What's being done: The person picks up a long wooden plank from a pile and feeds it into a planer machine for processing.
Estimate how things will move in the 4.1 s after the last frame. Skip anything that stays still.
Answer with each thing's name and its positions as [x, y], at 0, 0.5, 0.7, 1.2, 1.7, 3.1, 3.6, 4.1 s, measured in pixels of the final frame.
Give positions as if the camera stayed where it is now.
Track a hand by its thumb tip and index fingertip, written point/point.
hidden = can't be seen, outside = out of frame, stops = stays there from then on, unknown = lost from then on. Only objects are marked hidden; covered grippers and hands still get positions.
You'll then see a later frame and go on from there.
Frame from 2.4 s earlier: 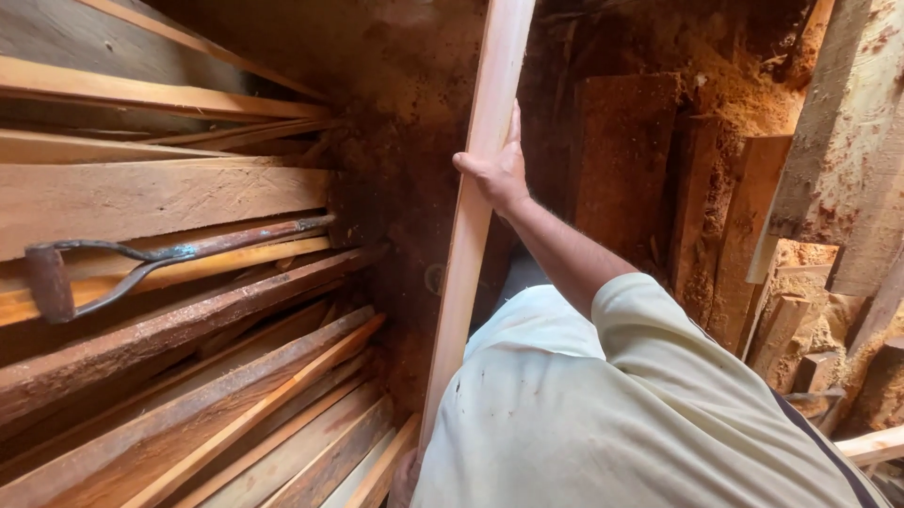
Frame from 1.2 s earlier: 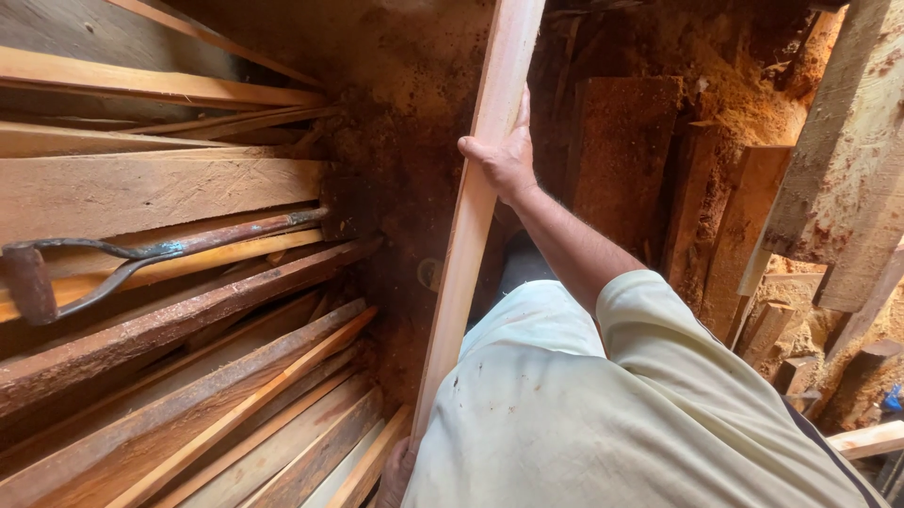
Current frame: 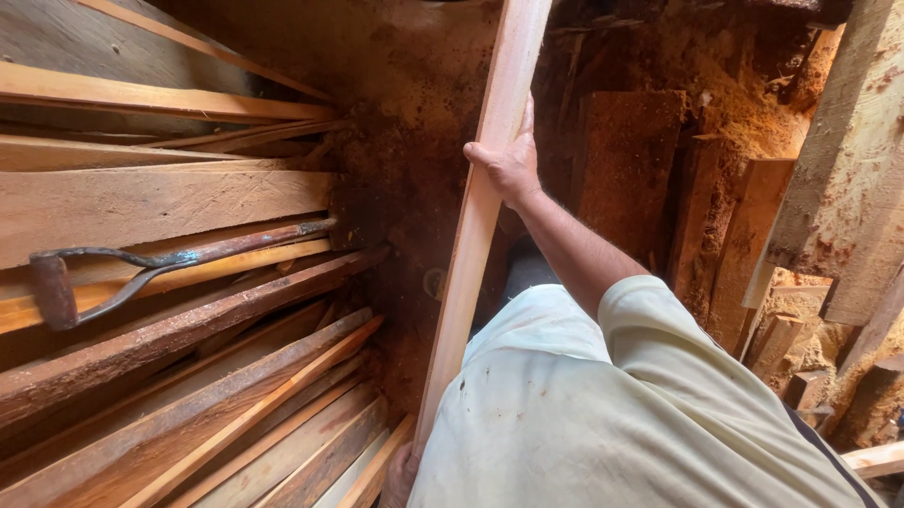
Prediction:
long pale wooden plank: [479, 216] [479, 214] [478, 213] [479, 226] [470, 282] [403, 313] [464, 289] [466, 281]
right hand: [468, 143]/[530, 92] [466, 139]/[532, 85] [466, 134]/[533, 81] [469, 151]/[530, 96] [515, 214]/[475, 211] [386, 352]/[401, 304] [496, 287]/[449, 297] [495, 243]/[446, 275]

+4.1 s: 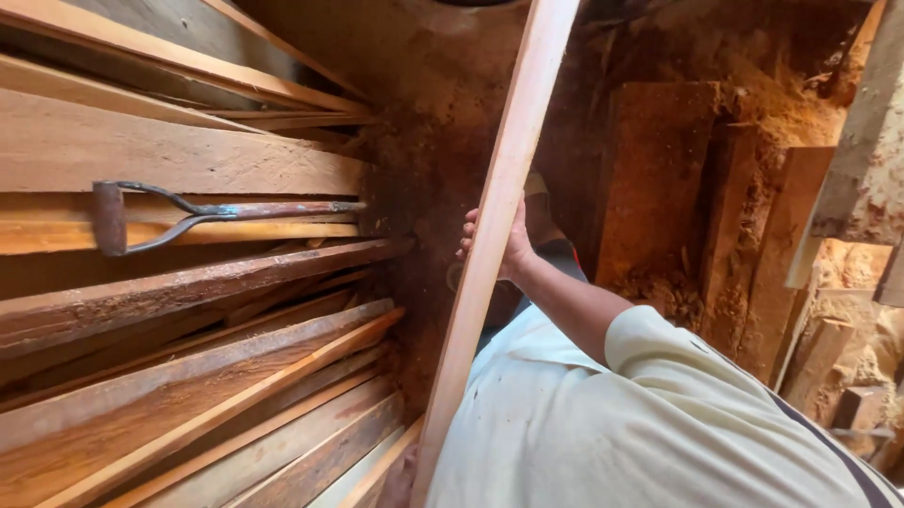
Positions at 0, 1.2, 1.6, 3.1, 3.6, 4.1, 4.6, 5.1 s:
long pale wooden plank: [492, 237] [501, 204] [504, 190] [509, 160] [510, 157] [512, 152] [511, 175] [511, 167]
left hand: [415, 472]/[435, 466] [432, 410]/[455, 411] [436, 406]/[451, 402] unknown
right hand: [521, 192]/[472, 223] [492, 146]/[547, 98] [491, 128]/[552, 84] [496, 104]/[557, 56] [495, 97]/[559, 46] [489, 107]/[565, 54] [495, 118]/[555, 68] [500, 107]/[560, 57]

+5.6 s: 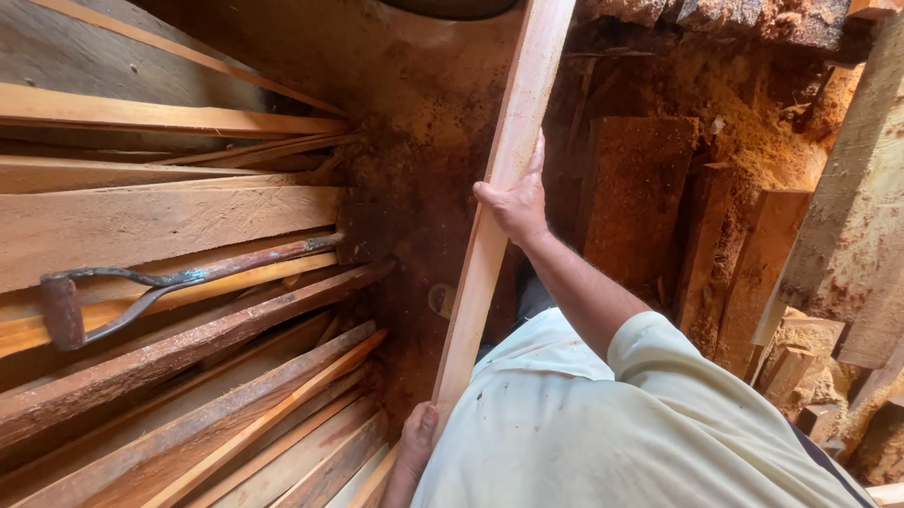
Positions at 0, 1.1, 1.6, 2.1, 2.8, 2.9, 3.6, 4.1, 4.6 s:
long pale wooden plank: [492, 233] [495, 215] [498, 204] [500, 195] [502, 186] [503, 184] [505, 175] [506, 169] [507, 160]
left hand: [432, 408]/[439, 414] [437, 388]/[446, 397] [440, 377]/[450, 387] [443, 366]/[452, 377] [446, 350]/[457, 361] [447, 348]/[457, 359] [452, 329]/[460, 350] [454, 316]/[465, 336] [457, 302]/[469, 322]
right hand: [480, 183]/[544, 129] [486, 155]/[551, 102] [490, 140]/[556, 84] [494, 126]/[559, 71] [498, 106]/[564, 48] [499, 103]/[566, 45] [505, 79]/[571, 19] [510, 62]/[577, 1] [512, 43]/outside

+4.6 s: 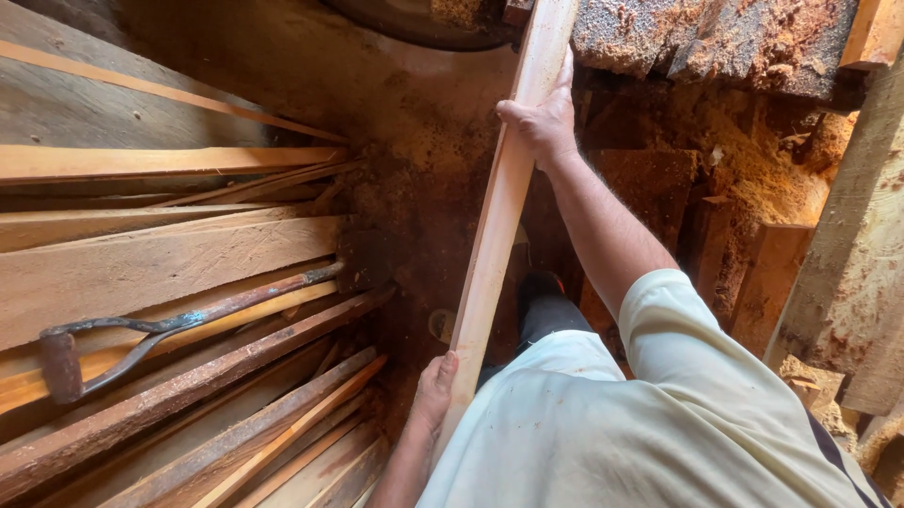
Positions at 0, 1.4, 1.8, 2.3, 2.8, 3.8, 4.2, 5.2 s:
long pale wooden plank: [500, 214] [505, 192] [505, 188] [496, 254] [488, 256] [496, 235] [499, 224] [491, 244]
left hand: [451, 354]/[464, 370] [462, 313]/[473, 333] [463, 305]/[473, 327] [451, 313]/[459, 317] [432, 456]/[433, 438] [447, 432]/[443, 420] [449, 423]/[447, 413] [453, 392]/[453, 386]
right hand: [503, 103]/[571, 44] [515, 53]/outside [511, 41]/outside [458, 298]/[514, 237] [453, 289]/[513, 236] [464, 254]/[522, 203] [467, 241]/[524, 191] [480, 203]/[537, 153]

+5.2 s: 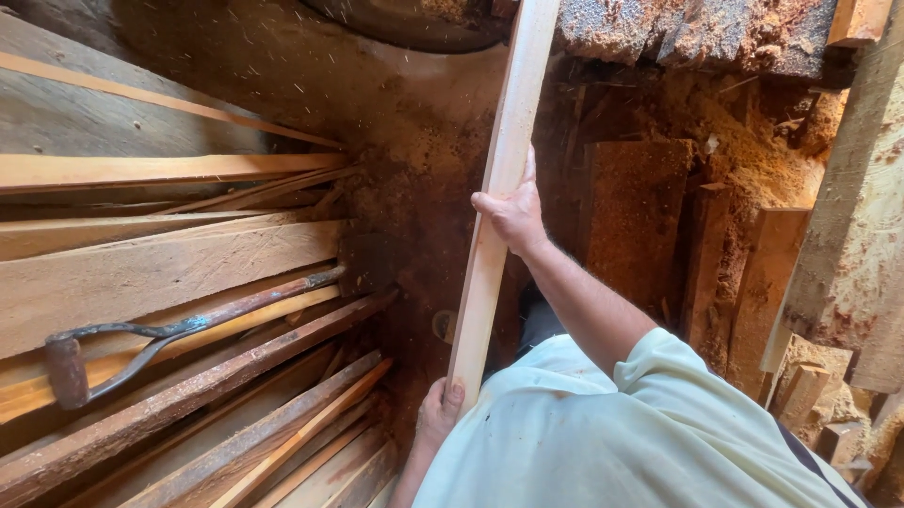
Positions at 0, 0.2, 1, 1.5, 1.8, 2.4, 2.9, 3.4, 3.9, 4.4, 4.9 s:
long pale wooden plank: [490, 237] [492, 231] [495, 212] [498, 199] [500, 192] [501, 182] [503, 173] [505, 165] [509, 153] [513, 140] [516, 121]
left hand: [459, 387]/[459, 383] [460, 378]/[460, 377] [465, 356]/[466, 361] [467, 339]/[468, 347] [470, 327]/[472, 336] [473, 306]/[475, 317] [476, 288]/[477, 304] [481, 272]/[482, 294] [485, 254]/[484, 275] [488, 239]/[486, 265] [495, 217]/[494, 251]
right hand: [477, 195]/[533, 143] [477, 185]/[532, 132] [483, 159]/[540, 106] [486, 139]/[542, 85] [489, 126]/[542, 70] [493, 101]/[547, 45] [496, 81]/[552, 24] [499, 61]/[560, 6] [502, 41]/outside [479, 154]/[542, 89] [483, 136]/[544, 68]

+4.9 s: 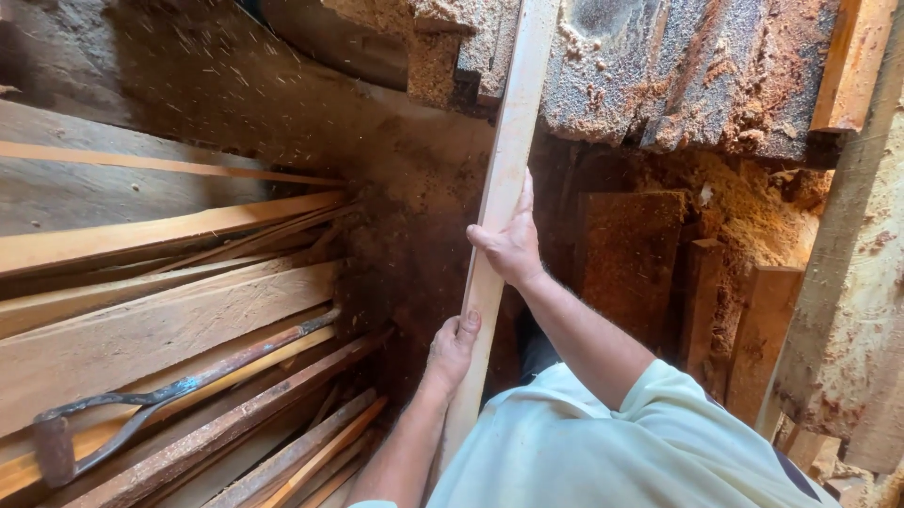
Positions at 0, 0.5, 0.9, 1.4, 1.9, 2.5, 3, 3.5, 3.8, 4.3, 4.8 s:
long pale wooden plank: [501, 212] [487, 267] [484, 292] [487, 283] [489, 274] [492, 262] [494, 250] [496, 239] [497, 231] [488, 267] [491, 251]
left hand: [479, 308]/[480, 331] [453, 403]/[442, 372] [442, 489]/[437, 440] [449, 475]/[439, 433] [450, 469]/[440, 427] [454, 456]/[442, 417] [454, 441]/[444, 404] [458, 426]/[446, 393] [459, 418]/[447, 385] [460, 403]/[448, 373] [464, 385]/[452, 357]
right hand: [468, 227]/[529, 162] [470, 221]/[527, 159] [453, 311]/[514, 250] [459, 308]/[514, 248] [464, 298]/[518, 237] [466, 282]/[521, 223] [470, 268]/[523, 208] [472, 253]/[527, 192] [473, 243]/[528, 182] [475, 225]/[531, 164] [479, 204]/[535, 142]

